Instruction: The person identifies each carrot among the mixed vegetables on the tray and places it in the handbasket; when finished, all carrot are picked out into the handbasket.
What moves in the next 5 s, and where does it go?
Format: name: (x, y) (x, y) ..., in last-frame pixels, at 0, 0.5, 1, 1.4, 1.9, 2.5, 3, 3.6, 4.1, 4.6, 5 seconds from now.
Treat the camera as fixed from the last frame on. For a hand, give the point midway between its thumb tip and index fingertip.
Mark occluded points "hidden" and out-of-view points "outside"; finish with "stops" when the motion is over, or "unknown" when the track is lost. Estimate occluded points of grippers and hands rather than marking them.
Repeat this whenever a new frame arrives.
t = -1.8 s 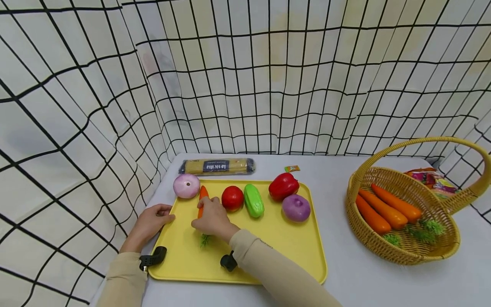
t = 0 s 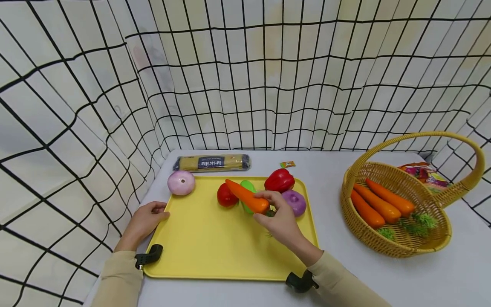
orange carrot with green leaves: (249, 197) (266, 195) (290, 197) (306, 196) (329, 195) (356, 193) (372, 192) (405, 191) (401, 186) (394, 196) (386, 194)
right hand: (245, 205) (266, 199) (293, 200) (312, 197) (337, 192) (366, 189) (384, 191) (416, 187) (408, 188) (397, 196) (398, 194)

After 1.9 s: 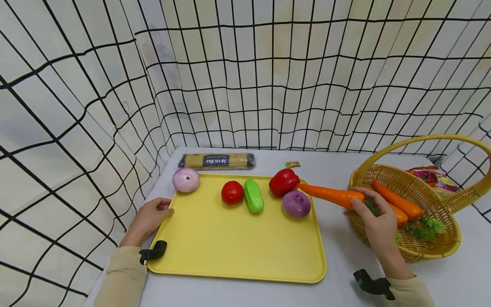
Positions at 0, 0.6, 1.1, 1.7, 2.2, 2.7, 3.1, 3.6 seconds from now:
orange carrot with green leaves: (335, 196) (362, 195) (380, 195) (414, 194) (409, 189) (402, 199) (393, 197) (393, 197)
right hand: (343, 194) (373, 192) (391, 194) (425, 191) (417, 192) (404, 199) (406, 198) (421, 191)

